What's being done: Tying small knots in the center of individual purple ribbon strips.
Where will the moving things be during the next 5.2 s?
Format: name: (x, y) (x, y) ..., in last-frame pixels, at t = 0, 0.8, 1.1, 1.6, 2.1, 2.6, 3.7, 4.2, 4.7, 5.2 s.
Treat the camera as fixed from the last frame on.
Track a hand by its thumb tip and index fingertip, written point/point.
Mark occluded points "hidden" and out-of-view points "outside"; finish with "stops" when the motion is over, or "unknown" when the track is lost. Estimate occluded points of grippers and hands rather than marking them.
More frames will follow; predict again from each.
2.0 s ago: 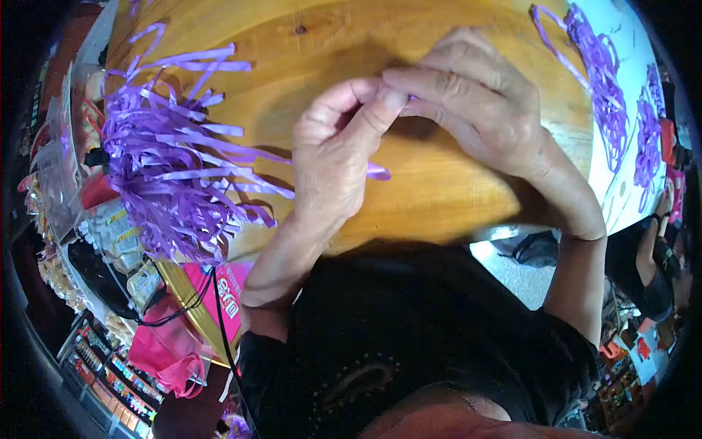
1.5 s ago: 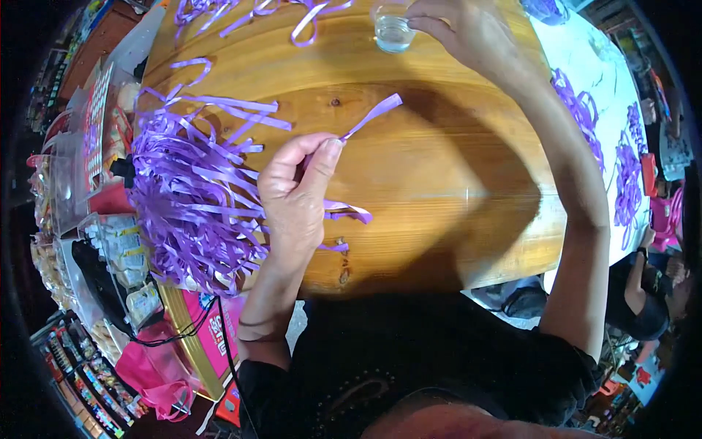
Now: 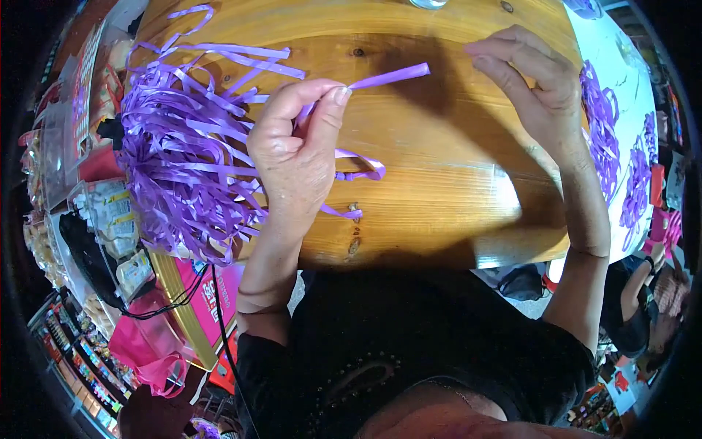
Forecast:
purple ribbon strip: (360, 85) (376, 99) (378, 83) (356, 109) (391, 87) (374, 184) (388, 97) stops
left hand: (341, 92)/(334, 88) (355, 93)/(349, 87) (373, 97)/(371, 91) (386, 98)/(381, 87) (384, 104)/(381, 89) (387, 110)/(385, 100) (383, 109)/(379, 94) (383, 106)/(378, 95) (379, 100)/(374, 92) (378, 107)/(377, 94)
right hand: (482, 66)/(473, 46) (425, 116)/(412, 112) (404, 99)/(382, 77) (406, 98)/(384, 79) (413, 101)/(391, 69) (427, 123)/(400, 89) (410, 99)/(407, 98) (405, 88)/(404, 86) (413, 95)/(405, 80) (409, 95)/(407, 84)

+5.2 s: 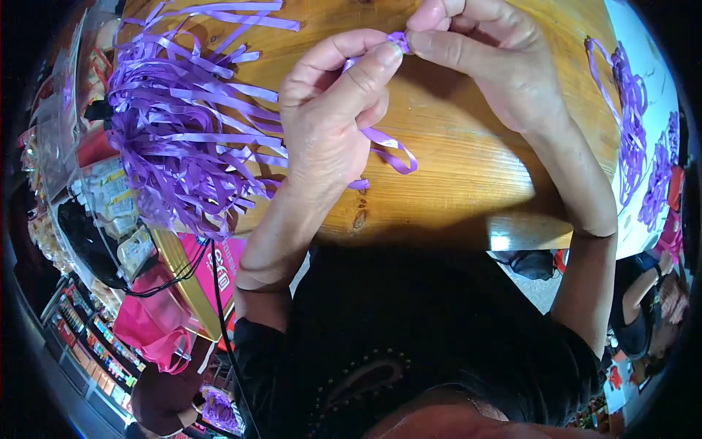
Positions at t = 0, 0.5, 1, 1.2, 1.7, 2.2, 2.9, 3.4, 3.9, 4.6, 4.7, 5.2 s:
purple ribbon strip: (397, 42) (387, 41) (409, 51) (410, 49) (405, 41) (394, 40) (413, 47) (407, 38) (402, 42) (412, 49) (426, 48) (412, 52)
left hand: (389, 57)/(389, 42) (380, 60)/(378, 40) (403, 73)/(398, 54) (406, 70)/(402, 53) (398, 58)/(396, 38) (390, 61)/(388, 41) (409, 65)/(404, 44) (404, 55)/(400, 39) (396, 64)/(390, 44) (401, 66)/(397, 49) (410, 61)/(407, 42) (395, 63)/(394, 47)
right hand: (430, 44)/(427, 30) (434, 63)/(431, 45) (448, 69)/(451, 51) (449, 69)/(456, 54) (417, 41)/(416, 27) (443, 68)/(444, 45) (437, 58)/(441, 47) (436, 18)/(430, 5) (441, 59)/(439, 37) (474, 47)/(479, 44) (449, 20)/(449, 20) (460, 10)/outside

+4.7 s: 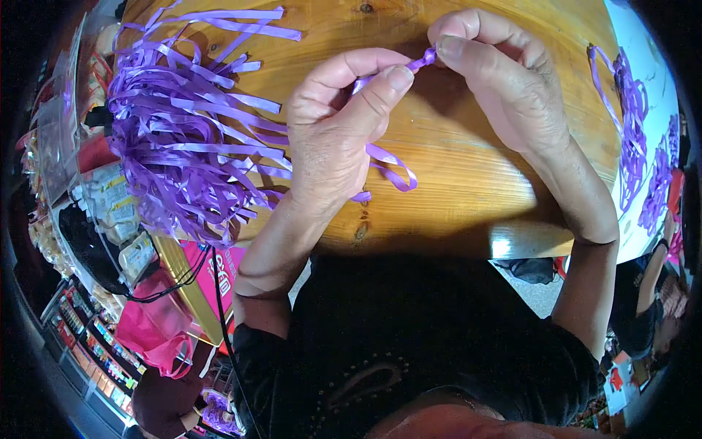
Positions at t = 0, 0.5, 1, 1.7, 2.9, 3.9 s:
purple ribbon strip: (418, 64) (404, 67) (397, 61) (352, 157) (479, 75) (471, 72)
left hand: (403, 77)/(400, 57) (388, 79)/(387, 63) (376, 73)/(377, 60) (236, 55)/(269, 16) (434, 75)/(434, 73) (456, 84)/(455, 66)
right hand: (440, 35)/(440, 35) (451, 25)/outside (447, 67)/(444, 41) (379, 206)/(341, 171) (544, 103)/(534, 75) (557, 87)/(553, 59)

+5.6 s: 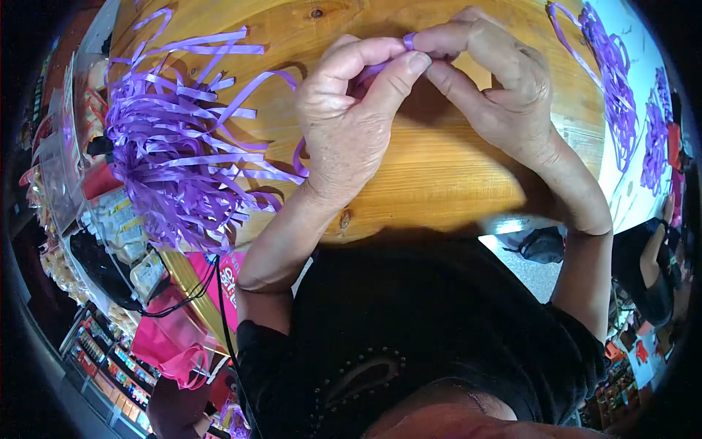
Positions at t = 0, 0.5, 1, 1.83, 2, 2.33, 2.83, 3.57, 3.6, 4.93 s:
purple ribbon strip: (408, 43) (415, 58) (411, 67) (405, 49) (396, 46) (395, 41) (405, 51) (402, 50) (403, 50) (401, 32)
left hand: (415, 63)/(408, 50) (413, 71)/(412, 60) (410, 71)/(407, 63) (404, 67)/(401, 49) (390, 64)/(389, 43) (389, 61)/(388, 40) (407, 72)/(402, 52) (389, 64)/(385, 51) (390, 64)/(386, 51) (283, 109)/(277, 91)
right hand: (435, 62)/(427, 37) (448, 73)/(432, 48) (452, 69)/(435, 32) (426, 40)/(422, 47) (419, 40)/(412, 46) (466, 96)/(495, 83) (421, 56)/(419, 47) (435, 46)/(420, 3) (434, 48)/(420, 1) (603, 23)/(600, 0)

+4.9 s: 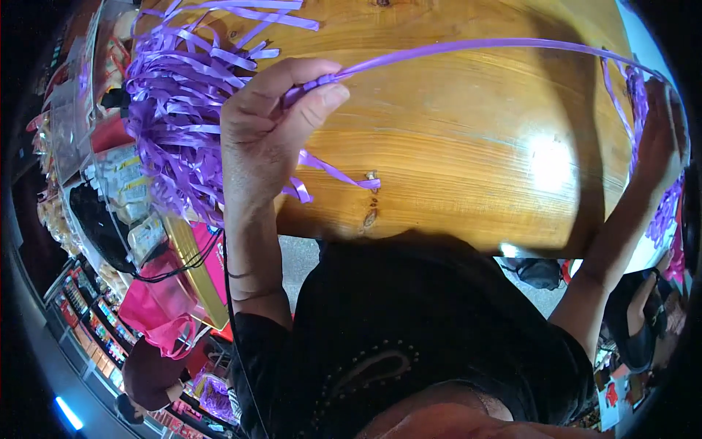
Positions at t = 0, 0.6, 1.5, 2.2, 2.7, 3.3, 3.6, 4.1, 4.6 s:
purple ribbon strip: (472, 44) (551, 56) (455, 57) (392, 19) (404, 93) (431, 83) (443, 84) (429, 100) (445, 77)
left hand: (337, 93)/(333, 72) (431, 144)/(425, 130) (162, 129)/(169, 122) (124, 125)/(137, 109) (259, 73)/(282, 59) (393, 97)/(398, 84) (412, 103)/(413, 81) (426, 114)/(418, 91) (439, 140)/(426, 122)

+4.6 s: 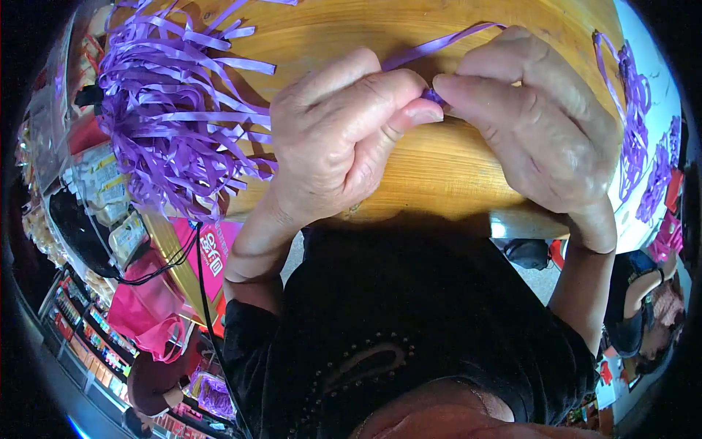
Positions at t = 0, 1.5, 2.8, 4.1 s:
purple ribbon strip: (439, 45) (428, 88) (426, 80) (435, 97)
left hand: (431, 113)/(417, 93) (427, 103)/(413, 84) (416, 93)/(409, 75) (428, 107)/(418, 91)
right hand: (460, 114)/(448, 81) (457, 101)/(442, 80) (460, 92)/(446, 61) (452, 112)/(444, 85)

